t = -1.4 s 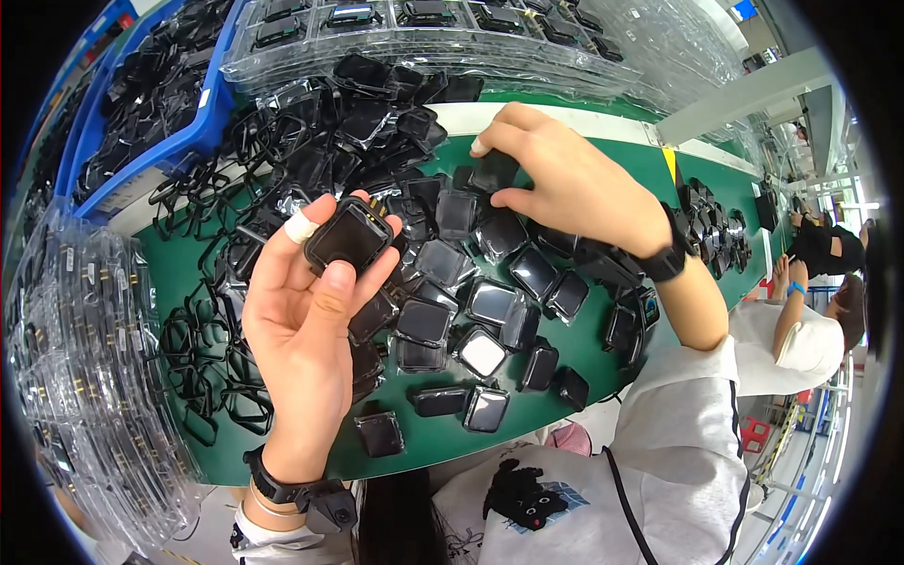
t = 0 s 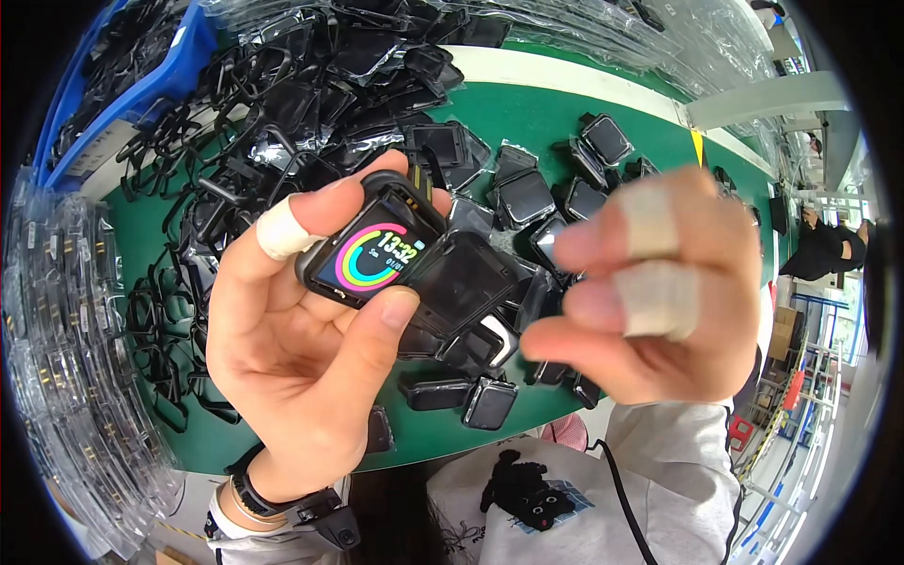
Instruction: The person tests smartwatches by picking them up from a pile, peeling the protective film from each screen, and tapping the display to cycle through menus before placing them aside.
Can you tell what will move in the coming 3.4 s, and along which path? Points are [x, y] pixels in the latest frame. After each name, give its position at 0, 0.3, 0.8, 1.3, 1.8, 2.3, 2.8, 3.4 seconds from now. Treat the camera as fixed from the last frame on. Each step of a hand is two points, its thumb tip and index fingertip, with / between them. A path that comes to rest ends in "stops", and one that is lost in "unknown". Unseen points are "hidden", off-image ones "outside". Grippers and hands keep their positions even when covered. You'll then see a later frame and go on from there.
black smartwatch with colorful display: hidden [400, 253] [461, 273] [447, 269] [513, 458] [533, 471] [524, 471] [637, 330]
black smartwatch with dark screen: [377, 429] [377, 429] [377, 429] [377, 429] [377, 429] [377, 429] [377, 429] [390, 446]
right hand: [511, 355]/[575, 305] [483, 313]/[506, 305] [533, 306]/[533, 247] [486, 294]/[482, 220] [542, 458]/[555, 452] [533, 487]/[558, 463] [533, 487]/[550, 462] [629, 347]/[652, 316]

